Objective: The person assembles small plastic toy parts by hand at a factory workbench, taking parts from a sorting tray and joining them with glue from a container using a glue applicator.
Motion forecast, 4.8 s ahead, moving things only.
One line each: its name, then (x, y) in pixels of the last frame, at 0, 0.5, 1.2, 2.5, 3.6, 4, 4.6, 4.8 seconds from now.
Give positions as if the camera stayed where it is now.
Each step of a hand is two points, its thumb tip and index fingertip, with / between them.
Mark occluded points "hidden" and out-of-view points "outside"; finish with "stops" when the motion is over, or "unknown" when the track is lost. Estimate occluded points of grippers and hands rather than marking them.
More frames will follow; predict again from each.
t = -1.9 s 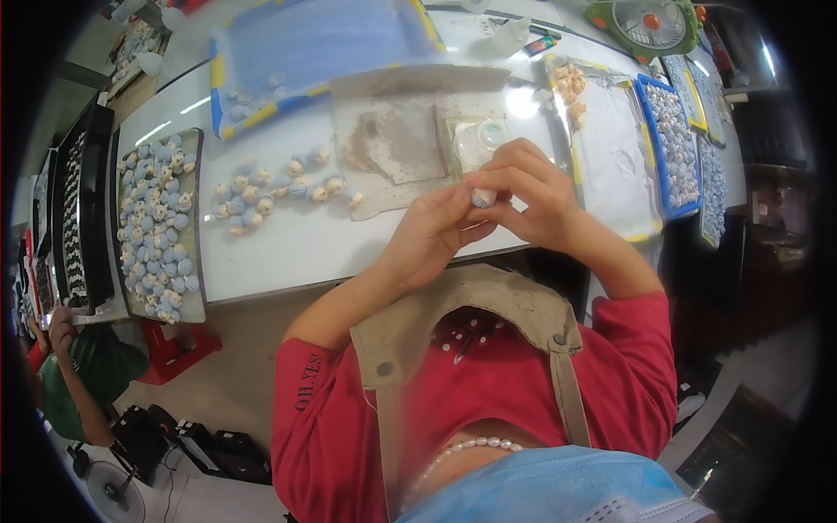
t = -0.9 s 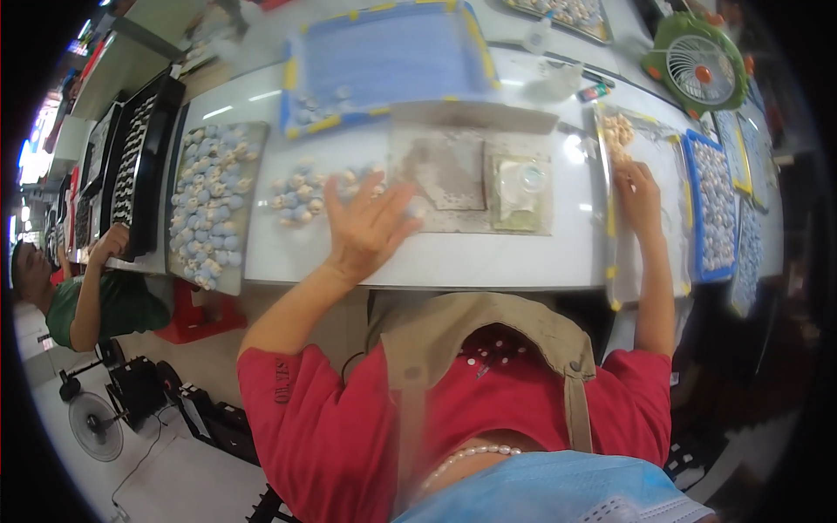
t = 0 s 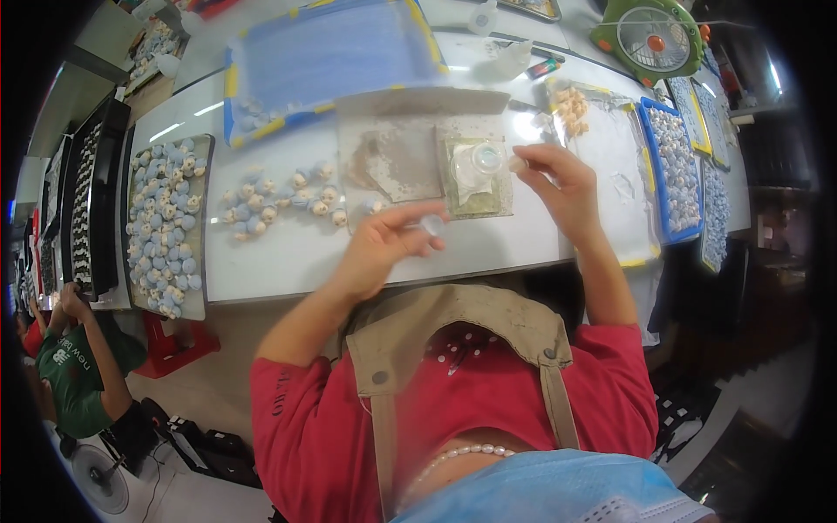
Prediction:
blue and cream toy head: (374, 209) (374, 209) (374, 209) (374, 209) (342, 215) (338, 205) stops
small blue toy cap: (432, 225) (452, 229) (475, 194) (460, 223) (363, 208) stops
cream toy face piece: (517, 163) (486, 157) (499, 160) (465, 222) (370, 210) stops
small blue toy cap: hidden hidden hidden hidden hidden hidden (309, 98) (396, 207)
cream toy face piece: hidden hidden hidden hidden hidden (590, 131) (565, 154) (540, 164)
left hand: (426, 230)/(436, 207) (441, 231)/(451, 212) (460, 198)/(470, 181) (437, 208)/(468, 201) (359, 241)/(366, 221) (291, 130)/(291, 120) (305, 103)/(310, 93) (385, 200)/(396, 182)
right hand: (526, 172)/(522, 152) (503, 165)/(495, 153) (510, 173)/(507, 153) (461, 232)/(455, 204) (580, 135)/(577, 127) (589, 138)/(588, 130) (573, 160)/(564, 139) (546, 170)/(540, 150)

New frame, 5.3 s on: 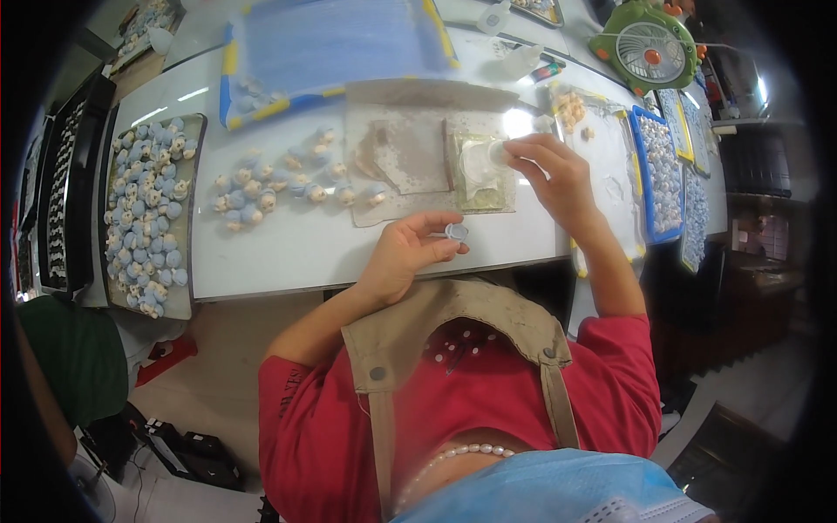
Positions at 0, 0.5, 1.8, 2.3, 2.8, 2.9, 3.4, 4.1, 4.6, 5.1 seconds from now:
small blue toy cap: (456, 233) (468, 206) (482, 186) (478, 199) (487, 224) (478, 221) (432, 207) (374, 191) hidden hidden
cream toy face piece: (501, 153) (493, 152) (495, 189) (485, 200) (493, 221) hidden hidden hidden hidden hidden
translucent glue bottle: (522, 61) (522, 61) (522, 61) (522, 61) (522, 61) (522, 61) (522, 61) (522, 61) (535, 93) (538, 136)
left hand: (453, 245)/(459, 220) (462, 216)/(467, 193) (471, 191)/(476, 171) (471, 203)/(477, 183) (487, 203)/(482, 176) (498, 214)/(484, 176) (496, 248)/(486, 195) (387, 226)/(397, 207) (345, 190)/(350, 166) (340, 190)/(340, 168)
right hand: (521, 159)/(515, 145) (521, 171)/(503, 156) (503, 193)/(505, 180) (492, 211)/(489, 191) (486, 228)/(486, 205) (488, 234)/(490, 212) (491, 253)/(495, 240) (531, 68)/(551, 43) (522, 104)/(526, 82) (541, 136)/(538, 123)

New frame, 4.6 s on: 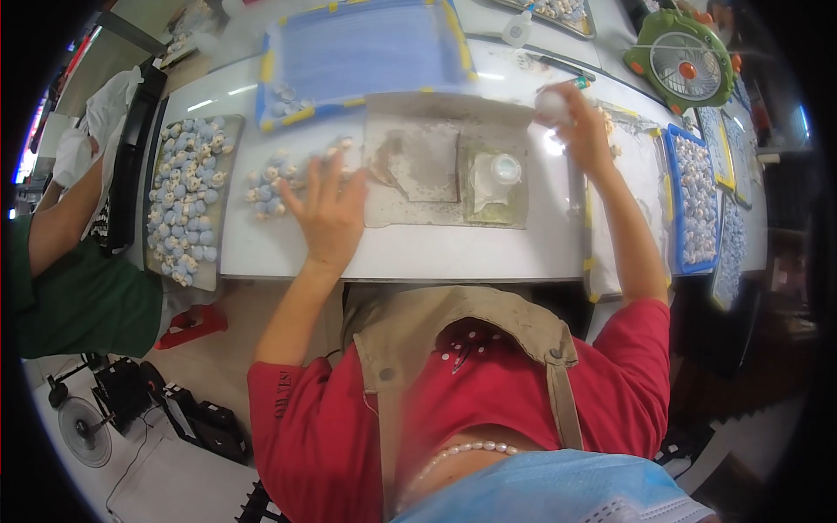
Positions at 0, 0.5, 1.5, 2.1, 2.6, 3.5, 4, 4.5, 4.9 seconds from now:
translucent glue bottle: (552, 106) (547, 150) (555, 89) (539, 73) stops
small blue toy cap: hidden hidden hidden hidden (321, 69) (441, 221) (450, 228) (471, 220) (485, 207)
cream toy face piece: (614, 153) (614, 153) (614, 153) (614, 153) (624, 156) (548, 184) (502, 168) (494, 167) (510, 167)
left hand: (363, 193)/(367, 171) (357, 193)/(358, 173) (348, 184)/(345, 167) (302, 84)/(295, 80) (322, 75)/(328, 52) (432, 226)/(440, 205) (422, 224)/(439, 214) (443, 216)/(460, 198) (460, 207)/(472, 188)
right hand: (542, 118)/(546, 95) (556, 151)/(549, 136) (547, 99)/(556, 84) (627, 113)/(627, 103) (625, 160)/(621, 151) (559, 189)/(557, 169) (528, 176)/(521, 159) (522, 175)/(508, 164) (525, 171)/(521, 154)

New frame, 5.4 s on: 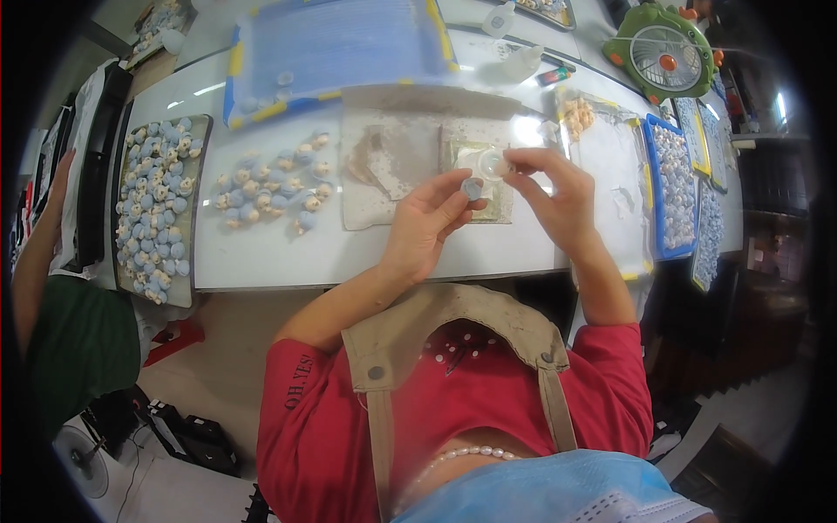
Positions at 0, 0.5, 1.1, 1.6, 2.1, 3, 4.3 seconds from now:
small blue toy cap: (471, 188) (471, 193) (466, 213) (484, 226) (400, 238) (331, 221) (331, 221)
cream toy face piece: (502, 167) (479, 194) (472, 212) (491, 222) (407, 241) (335, 224) (335, 224)
small blue toy cap: hidden hidden hidden hidden hidden (282, 68) (470, 201)
cream toy face piece: hidden hidden hidden hidden hidden (582, 150) (494, 157)
left hand: (460, 194)/(466, 174) (467, 205)/(470, 179) (449, 204)/(473, 197) (463, 198)/(482, 202) (413, 254)/(409, 204) (290, 76)/(290, 66) (453, 203)/(466, 188)
right hand: (513, 177)/(512, 156) (491, 203)/(488, 187) (465, 218)/(465, 194) (484, 228)/(487, 211) (549, 182)/(549, 169) (585, 155)/(580, 140) (519, 171)/(502, 154)

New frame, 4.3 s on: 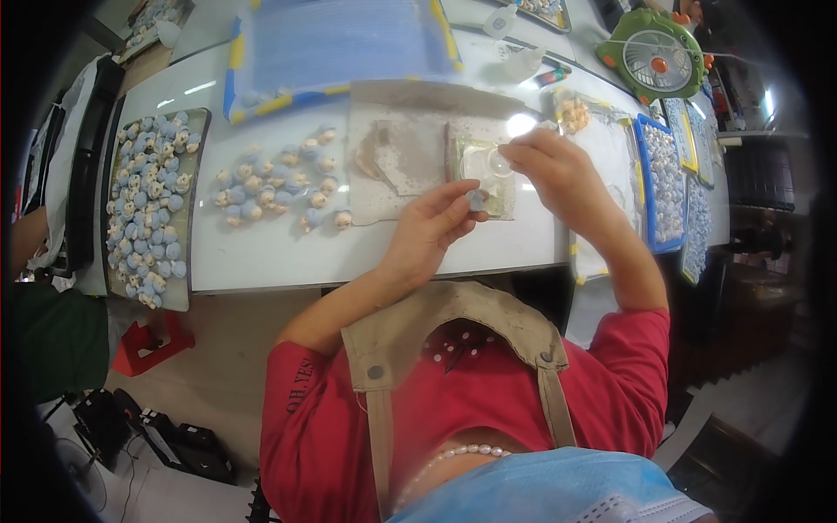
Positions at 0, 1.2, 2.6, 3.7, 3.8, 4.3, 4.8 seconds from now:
small blue toy cap: (475, 199) (485, 208) (344, 192) stops
cream toy face piece: (501, 156) (491, 207) (353, 191) stops
small blue toy cap: hidden hidden hidden (424, 229) (443, 231) (475, 207) (483, 197)
cream toy face piece: hidden hidden (582, 128) (502, 161) (499, 159) (499, 159) (497, 197)
left hand: (463, 200)/(474, 185) (473, 197)/(498, 198) (316, 141)/(315, 119) (425, 231)/(437, 215) (432, 216)/(450, 208) (462, 207)/(475, 193) (475, 200)/(483, 182)
right hand: (526, 169)/(511, 153) (490, 221)/(497, 189) (582, 140)/(579, 125) (522, 169)/(517, 153) (520, 168)/(513, 153) (527, 171)/(509, 154) (515, 201)/(514, 186)

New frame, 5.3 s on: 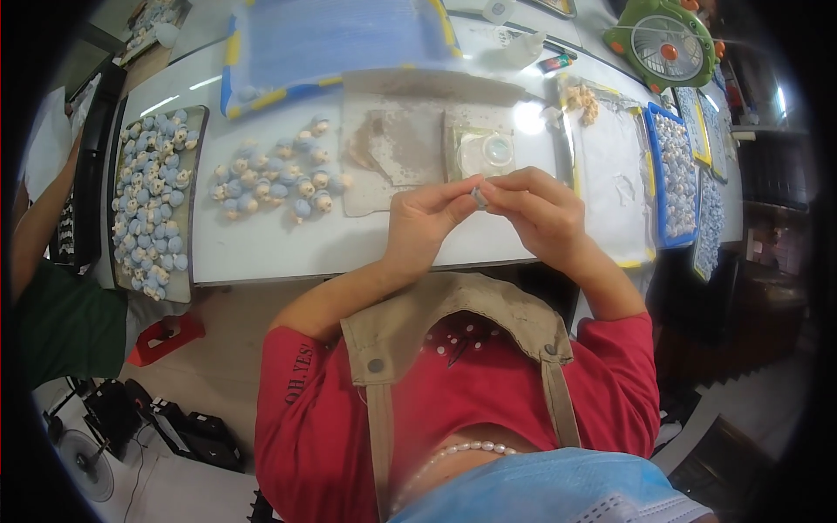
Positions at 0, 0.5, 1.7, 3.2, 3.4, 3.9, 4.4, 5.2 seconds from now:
small blue toy cap: (477, 196) (486, 212) hidden (343, 221) stops
cream toy face piece: (484, 196) (493, 210) hidden (335, 219) stops
small blue toy cap: hidden hidden (245, 92) (460, 201) (469, 192) (488, 182) (480, 195) (509, 220)
cream toy face piece: hidden hidden (591, 117) (493, 150) (494, 146) (500, 184) (486, 196) (508, 214)
left hand: (470, 203)/(474, 182) (472, 194)/(497, 206) (346, 197)/(348, 180) (455, 201)/(463, 184) (457, 191)/(470, 176) (474, 188)/(482, 170) (474, 199)/(478, 179) (494, 196)/(508, 189)
right hand: (495, 203)/(487, 189) (490, 222)/(492, 195) (589, 124)/(594, 114) (520, 159)/(501, 144) (525, 157)/(503, 141) (513, 188)/(513, 172) (496, 203)/(493, 187) (498, 221)/(502, 198)

